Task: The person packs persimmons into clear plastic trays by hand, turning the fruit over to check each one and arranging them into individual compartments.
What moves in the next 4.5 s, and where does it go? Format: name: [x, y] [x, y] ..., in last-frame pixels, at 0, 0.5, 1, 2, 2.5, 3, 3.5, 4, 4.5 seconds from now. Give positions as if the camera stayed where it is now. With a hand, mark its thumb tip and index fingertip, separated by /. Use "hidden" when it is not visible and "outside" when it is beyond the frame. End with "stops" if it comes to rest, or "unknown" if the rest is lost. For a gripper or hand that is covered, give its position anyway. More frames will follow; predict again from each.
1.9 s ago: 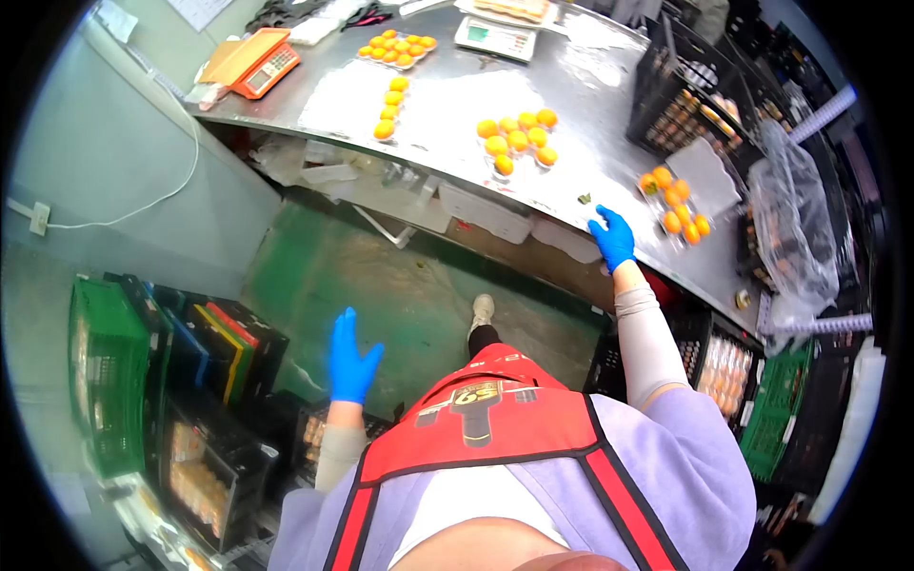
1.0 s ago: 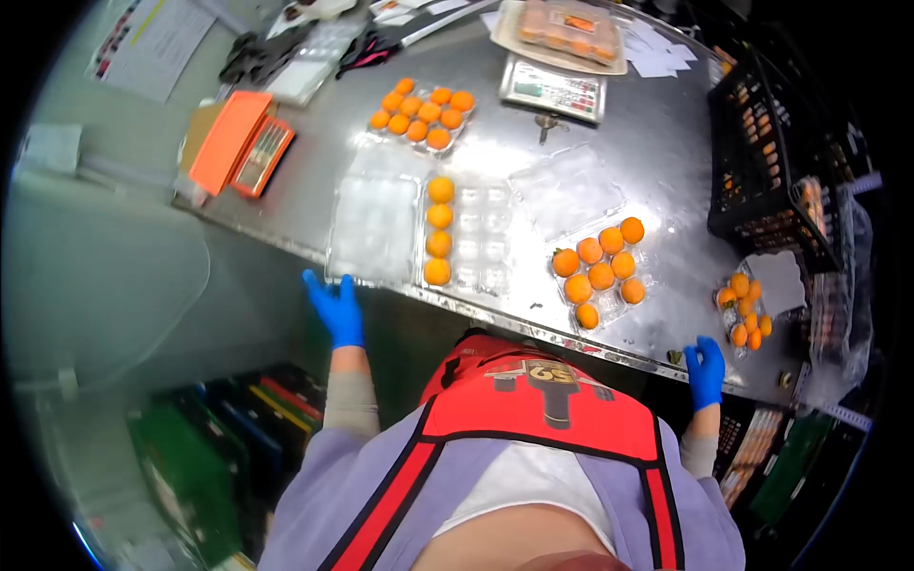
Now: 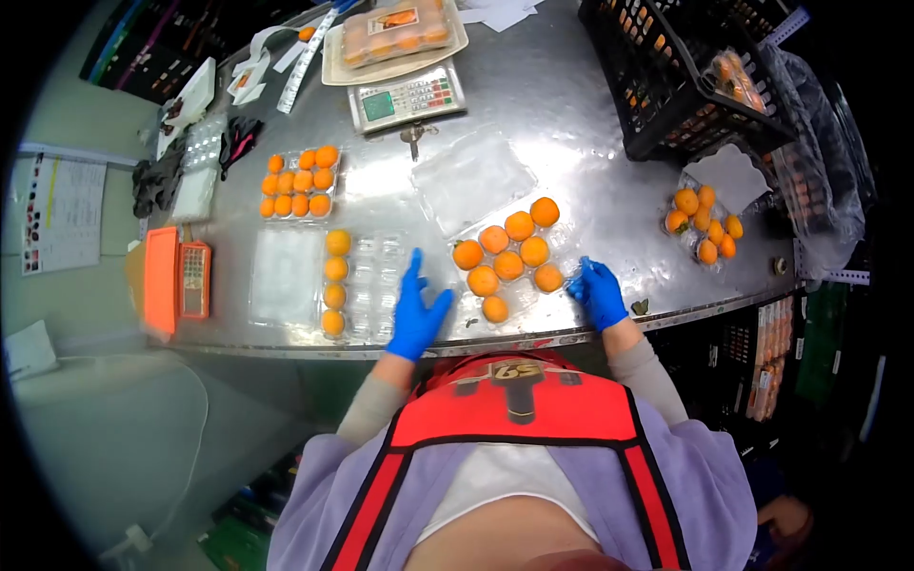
open clear tray partly filled with persimmons: [500, 237] [478, 213] stops
pinkish-orange persimmon: [494, 238] [494, 238] [494, 238] [475, 190] [475, 175] [479, 179] [462, 176] [478, 166] [452, 171]
left hand: [450, 295]/[416, 256] [411, 239]/[392, 218] [438, 225]/[420, 195] [471, 208]/[467, 176] [476, 204]/[464, 143] [473, 202]/[470, 150] [476, 214]/[432, 132] [474, 213]/[431, 134] [462, 195]/[443, 143]
right hand: [583, 261]/[578, 268] [589, 235]/[582, 239] [597, 218]/[606, 201] [568, 221]/[567, 198] [485, 192]/[489, 127] [483, 212]/[504, 129] [548, 165]/[564, 120] [478, 192]/[515, 110] [502, 182]/[518, 128]

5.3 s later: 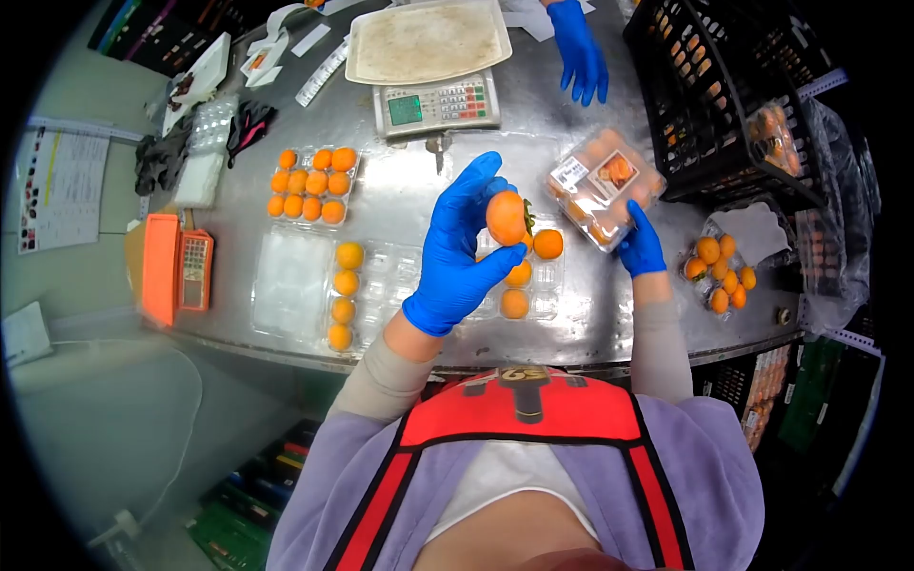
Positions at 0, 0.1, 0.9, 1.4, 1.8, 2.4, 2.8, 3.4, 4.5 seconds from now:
closed labelled box of persimmons: [606, 187] [608, 207] [622, 241] [623, 238] [629, 241] [626, 244] [630, 248] [625, 215] [625, 215]
pinkish-orange persimmon: [507, 217] [511, 218] [444, 213] [371, 198] [350, 169] [311, 147] [342, 114] [484, 144] [512, 147]
left hand: [520, 252]/[484, 165] [524, 254]/[490, 169] [408, 204]/[479, 190] [405, 211]/[346, 166] [371, 183]/[335, 143] [324, 155]/[304, 142] [351, 133]/[339, 108] [497, 198]/[476, 131] [493, 155]/[497, 143]
right hand: [629, 204]/[616, 199] [636, 219]/[626, 223] [649, 258]/[644, 268] [650, 261]/[645, 266] [653, 267]/[645, 268] [655, 266]/[646, 266] [653, 271]/[649, 275] [513, 175]/[509, 134] [524, 184]/[548, 124]

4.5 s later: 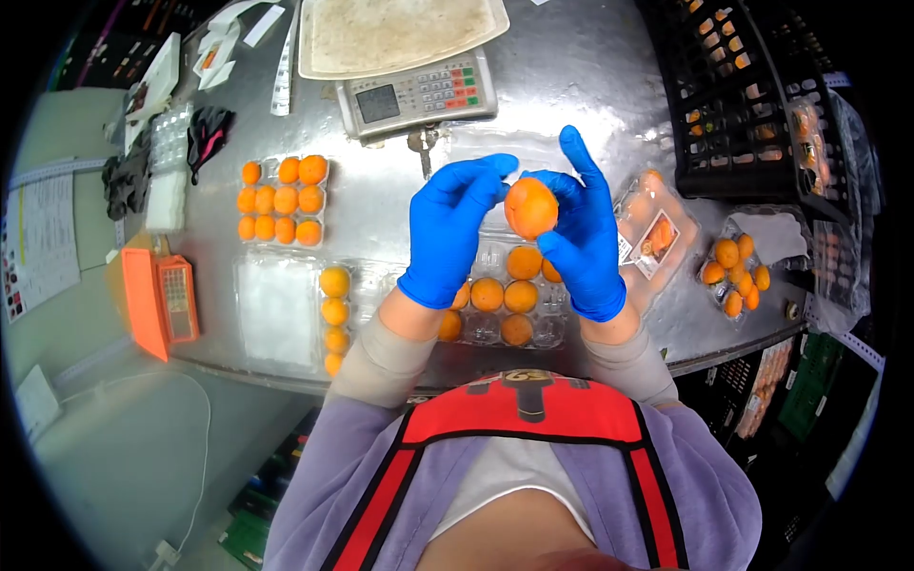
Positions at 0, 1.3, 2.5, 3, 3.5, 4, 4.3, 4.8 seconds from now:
closed labelled box of persimmons: [653, 234] [653, 234] [646, 246] [665, 382] [749, 457] [768, 452] [740, 421] [739, 406]
pinkish-orange persimmon: [530, 207] [264, 165] [268, 174] stops
left hand: [495, 183]/[500, 163] [279, 168]/[244, 156] [359, 356]/[333, 332] [566, 400]/[576, 363] [713, 410]/[727, 372] [770, 455]/[795, 431] [758, 389]/[772, 362] [730, 370]/[737, 338]
right hand: [540, 237]/[569, 140] [551, 207]/[565, 150] [661, 255]/[640, 239] [663, 389]/[662, 365] [730, 462]/[764, 446] [755, 469]/[772, 458] [733, 429]/[742, 422] [738, 411]/[748, 402]

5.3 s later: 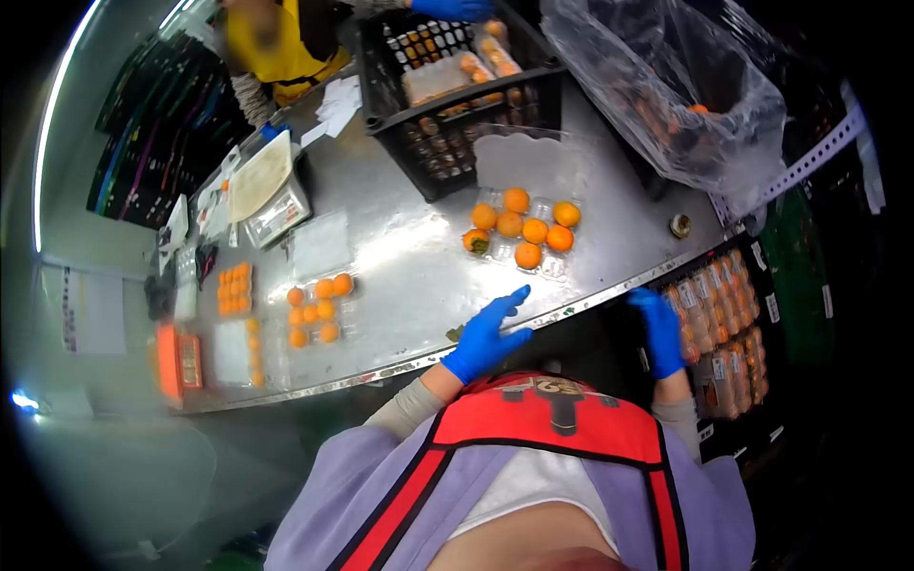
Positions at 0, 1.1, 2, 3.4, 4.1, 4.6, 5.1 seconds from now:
left hand: [530, 334]/[525, 289] [308, 406]/[300, 394] [240, 361]/[235, 350] [229, 334]/[223, 337] [197, 312]/[199, 309] [226, 343]/[227, 349] [183, 303]/[192, 300]
right hand: [644, 305]/[635, 296] [396, 344]/[395, 327] [428, 318]/[438, 304] [434, 317]/[444, 305] stops

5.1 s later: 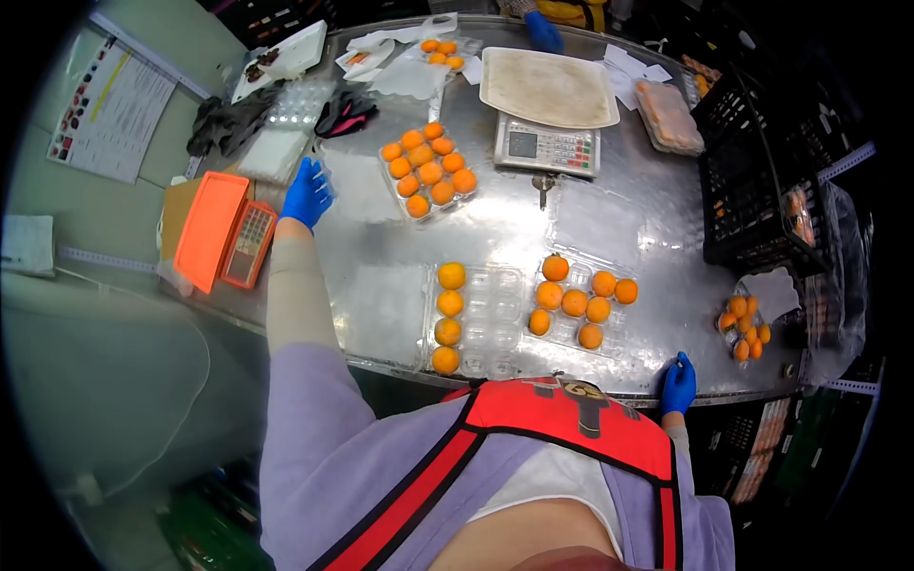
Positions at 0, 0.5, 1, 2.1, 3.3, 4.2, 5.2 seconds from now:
open clear tray full of persimmons: [426, 168] [427, 171] [414, 171] [416, 168] [412, 169] [432, 191] [441, 202]
orange persimmon: [430, 173] [430, 173] [430, 173] [430, 173] [430, 173] [430, 173] [435, 206]
left hand: [306, 160]/[323, 163] [371, 231]/[391, 220] [342, 203]/[335, 216] [463, 210]/[459, 197] [452, 210]/[445, 194] [454, 226]/[456, 222] [439, 217]/[425, 202]

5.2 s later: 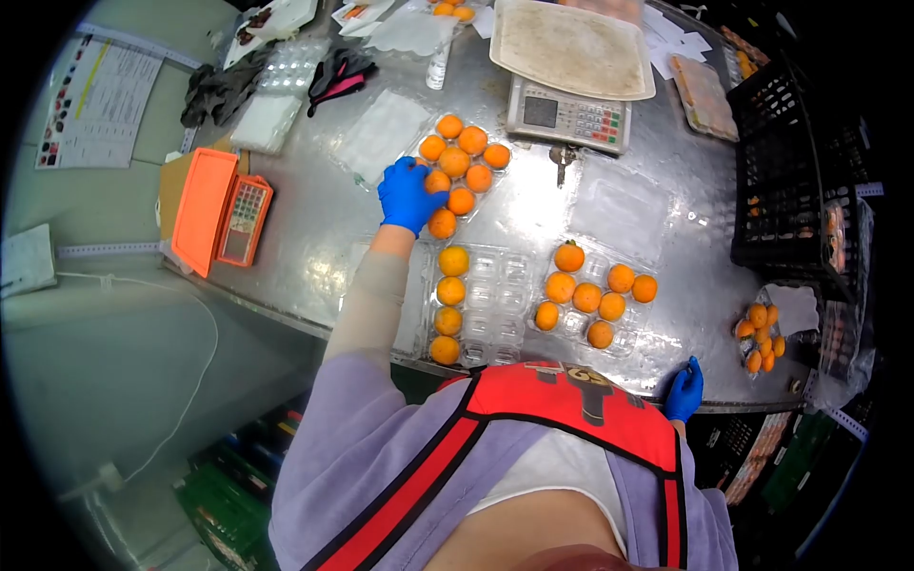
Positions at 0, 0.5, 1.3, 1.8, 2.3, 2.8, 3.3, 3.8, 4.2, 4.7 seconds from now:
orange persimmon: [437, 181] [462, 138] [532, 170] [532, 170] [532, 170] [525, 145] [470, 138] stops
orange persimmon: [471, 140] [471, 140] [480, 134] [428, 175] [432, 180] stops
left hand: [442, 193]/[426, 175] [470, 147]/[452, 128] [480, 143]/[468, 128] [434, 188]/[419, 164] [493, 158]/[484, 139] [526, 151]/[521, 138] [472, 150]/[464, 126] [455, 149]/[447, 135] [468, 127]/[457, 121] [355, 139]/[333, 141]
right hand: [684, 372]/[692, 361] [685, 370]/[692, 360] [684, 371]/[693, 360] [685, 370]/[692, 360] [685, 371]/[693, 361] [685, 371]/[693, 360] [684, 372]/[693, 360] [684, 372]/[693, 360] [685, 370]/[693, 360] [693, 341]/[701, 326]

